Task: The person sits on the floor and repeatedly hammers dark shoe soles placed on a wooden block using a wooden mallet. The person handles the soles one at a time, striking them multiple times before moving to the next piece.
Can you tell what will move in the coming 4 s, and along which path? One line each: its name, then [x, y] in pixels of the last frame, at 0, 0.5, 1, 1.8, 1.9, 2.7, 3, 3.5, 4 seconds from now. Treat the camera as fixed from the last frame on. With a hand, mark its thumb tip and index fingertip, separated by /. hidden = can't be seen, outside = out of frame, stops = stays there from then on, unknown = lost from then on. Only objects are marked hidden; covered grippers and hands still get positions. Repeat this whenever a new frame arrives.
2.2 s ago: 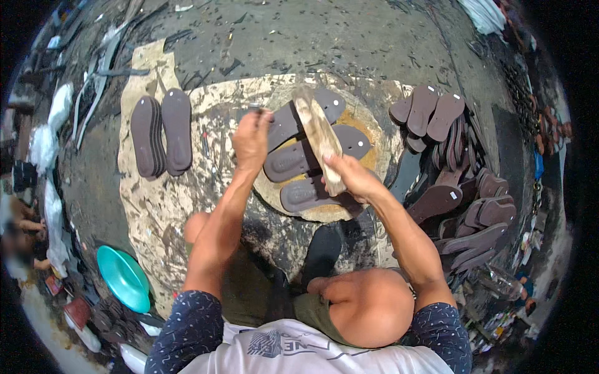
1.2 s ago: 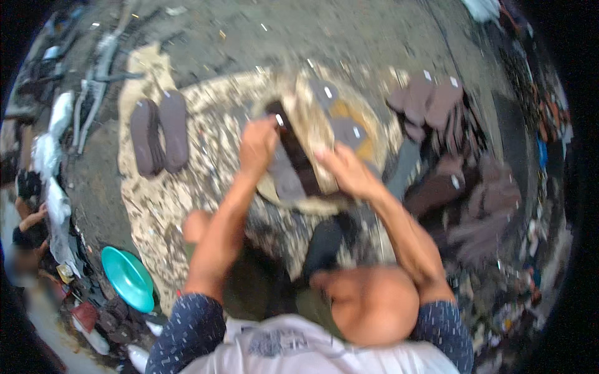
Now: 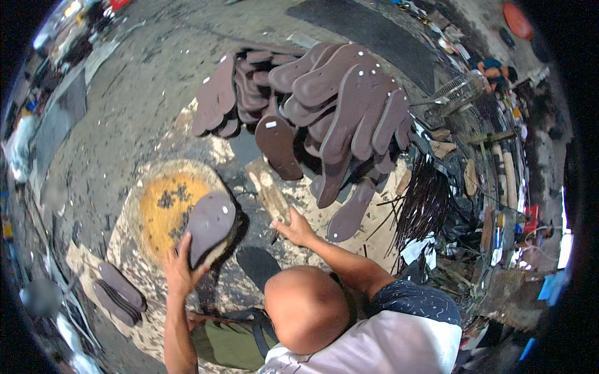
wooden mallet stick: [270, 192] [274, 188] [287, 185] [252, 177] [250, 176] [225, 208] [228, 221] [183, 197] [232, 240]
dark metal hole punch: hidden hidden hidden [258, 233] [254, 234] [173, 270] [170, 249] [173, 245] [158, 258]
dark brown shoe sole: [210, 226] [268, 57] [224, 88] stops
dark brown shoe sole: [111, 305] [111, 305] [108, 289] [175, 218] [173, 217] [196, 238] stops
left hand: [195, 262]/[179, 233] [257, 88]/[234, 61] [126, 291]/[108, 300] [186, 248]/[168, 228] [186, 246]/[168, 228] [177, 265]/[180, 263] [171, 247]/[175, 244] [179, 245]/[178, 244] [165, 242]/[168, 240]
right hand: [274, 223]/[282, 209] [277, 218]/[286, 205] [291, 212]/[296, 199] [258, 219]/[261, 202] [257, 219]/[260, 201] [238, 228]/[238, 225] [242, 236]/[241, 234] [206, 219]/[208, 218] [241, 244]/[244, 248]

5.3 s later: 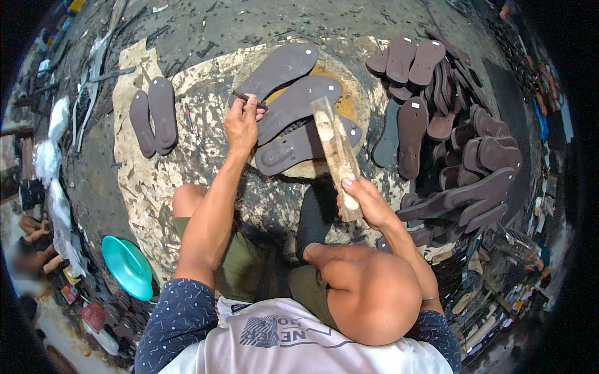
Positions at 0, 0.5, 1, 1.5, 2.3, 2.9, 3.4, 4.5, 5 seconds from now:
wooden mallet stick: [336, 157] [429, 156] [320, 128] [466, 195] [324, 85] [296, 87] [314, 60] [358, 109] [376, 156]
dark metal hole punch: [248, 100] [274, 102] [262, 109] [285, 115] [237, 76] [249, 78] [250, 83] [189, 117] hidden
red-banded hole punch: [189, 121] [189, 121] [189, 121] [189, 121] [189, 121] [189, 121] [189, 121] hidden [308, 114]
left hand: [254, 96]/[258, 98] [272, 108]/[271, 103] [268, 112]/[270, 113] [281, 122]/[279, 117] [240, 72]/[243, 79] [246, 80]/[244, 78] [255, 84]/[256, 85] [195, 120]/[184, 115] [310, 119]/[312, 118]
right hand: [346, 180]/[338, 187] [359, 142]/[348, 121] [329, 144]/[323, 158] [394, 151]/[375, 123] [338, 108]/[331, 128] [305, 106]/[307, 125] [324, 73]/[320, 96] [363, 133]/[355, 140] [372, 174]/[364, 168]

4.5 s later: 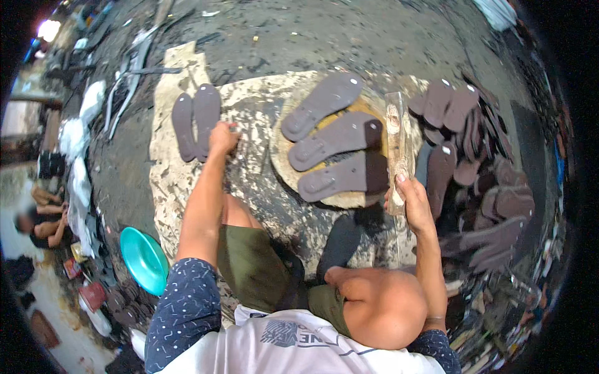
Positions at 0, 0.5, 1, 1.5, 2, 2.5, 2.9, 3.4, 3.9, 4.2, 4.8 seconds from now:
wooden mallet stick: [399, 151] [407, 195] [392, 187] [425, 175] [397, 185] [408, 183] [524, 139] [388, 145] [384, 151] [395, 140] [371, 108]
red-banded hole punch: hidden [349, 149] [367, 152] [374, 154] [380, 163] [353, 110] [359, 113] [360, 125] [330, 76] [336, 77] [343, 78]
left hand: [239, 132]/[229, 126] [355, 155]/[357, 154] [374, 161]/[370, 158] [377, 165]/[374, 160] [376, 175]/[376, 170] [358, 111]/[355, 113] [363, 116]/[361, 116] [363, 129]/[362, 122] [335, 75]/[334, 78] [342, 79]/[339, 80] [341, 86]/[338, 84]
right hand: [400, 175]/[392, 180] [401, 212]/[394, 205] [388, 204]/[387, 198] [425, 197]/[414, 196] [397, 210]/[389, 203] [410, 200]/[399, 205] [544, 125]/[505, 95] [394, 165]/[391, 168] [388, 167]/[378, 171] [400, 154]/[388, 166] [378, 118]/[372, 129]

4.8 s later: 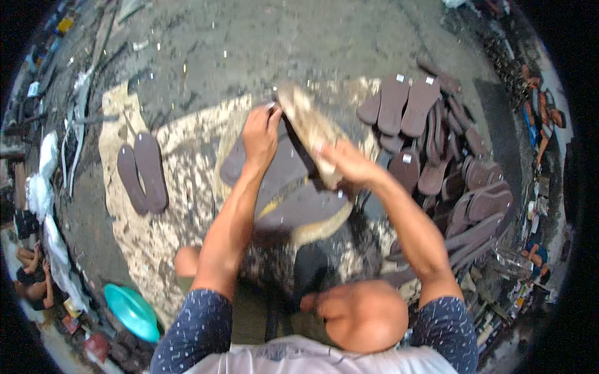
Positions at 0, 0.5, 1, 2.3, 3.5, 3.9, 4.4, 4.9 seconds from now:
wooden mallet stick: [310, 134] [356, 135] [396, 207] [368, 229] [385, 197] [360, 182] [365, 196] [493, 238]
red-banded hole punch: [274, 103] [338, 186] [359, 243] [335, 269] [346, 244] [303, 189] [305, 157] [311, 160]
dark brown shoe sole: [241, 154] [264, 128] [270, 176] [369, 139] [365, 84] stops
dark brown shoe sole: [151, 171] [151, 171] [151, 171] [151, 171] [301, 179] [304, 196] stops
left hand: [273, 112]/[270, 110] [289, 160]/[286, 139] [228, 202]/[289, 178] [356, 197]/[361, 148] [276, 207]/[277, 182] [313, 200]/[311, 190] [313, 161]/[309, 160] [320, 170]/[316, 164]
right hand: [318, 145]/[315, 155] [346, 174]/[362, 150] [379, 232]/[385, 221] [351, 256]/[360, 243] [366, 232]/[376, 214] [351, 214]/[363, 195] [358, 221]/[360, 208] [449, 248]/[444, 200]

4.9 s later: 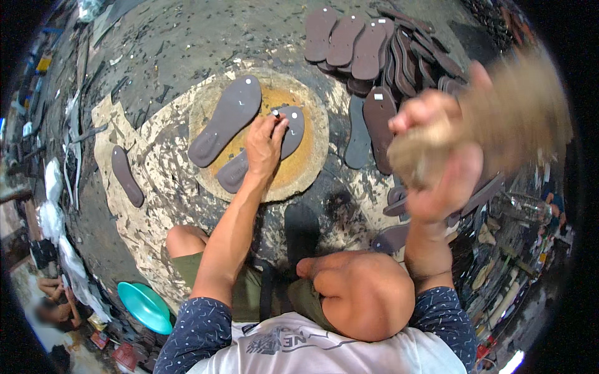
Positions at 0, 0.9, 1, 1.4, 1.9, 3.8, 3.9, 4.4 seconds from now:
wooden mallet stick: [477, 126] [314, 128] [303, 86] [266, 103] [315, 108] [307, 169] [306, 168] [373, 132]
dark metal hole punch: hidden hidden hidden hidden [205, 177] [233, 154] [232, 153] [232, 149]
red-banded hole punch: [277, 115] [225, 85] [226, 85] [231, 95] [161, 157] hidden hidden [160, 168]
left hand: [288, 122]/[284, 118] [235, 86]/[237, 89] [235, 88]/[237, 90] [240, 105]/[241, 98] [173, 157]/[164, 157] [236, 153]/[234, 150] [236, 152]/[234, 150] [242, 158]/[238, 152]
right hand: [416, 146]/[396, 97] [323, 148]/[317, 151] [320, 115]/[313, 121] [280, 122]/[284, 119] [319, 127]/[318, 130] [314, 184]/[314, 176] [313, 183]/[314, 174] [343, 185]/[317, 119]

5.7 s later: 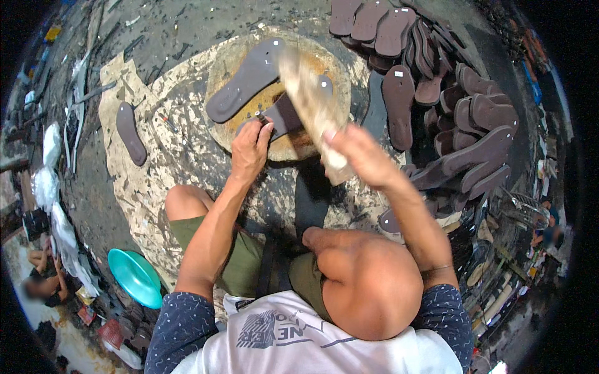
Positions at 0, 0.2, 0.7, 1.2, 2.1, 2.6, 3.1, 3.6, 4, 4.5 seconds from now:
wooden mallet stick: [314, 110] [475, 180] [310, 143] [305, 107] [290, 98] [281, 101] [412, 32] [285, 104] [360, 98] [356, 134]
dark metal hole punch: [262, 119] [279, 120] [200, 107] [217, 81] [207, 80] [228, 90] [238, 89] [229, 95] [327, 151] [331, 175]
dark brown shoe sole: [247, 79] [247, 79] [247, 79] [247, 79] [247, 79] [247, 79] [247, 79] [247, 79] [260, 72] [384, 6]
dark brown shoe sole: [285, 112] [285, 112] [285, 112] [285, 112] [285, 112] [285, 112] [285, 112] [285, 112] [285, 112] [408, 21]
left hand: [271, 127]/[267, 123] [282, 129]/[279, 121] [200, 105]/[204, 103] [219, 79]/[222, 80] [207, 75]/[214, 77] [234, 91]/[234, 91] [245, 98]/[240, 92] [239, 104]/[234, 102] [244, 105]/[240, 77] [355, 33]/outside
right hand: [329, 135]/[319, 134] [392, 169]/[389, 121] [322, 154]/[315, 154] [316, 124]/[312, 139] [297, 106]/[295, 119] [291, 113]/[288, 125] [382, 87]/[332, 64] [294, 121]/[298, 116] [347, 129]/[358, 115] [345, 161]/[356, 152]

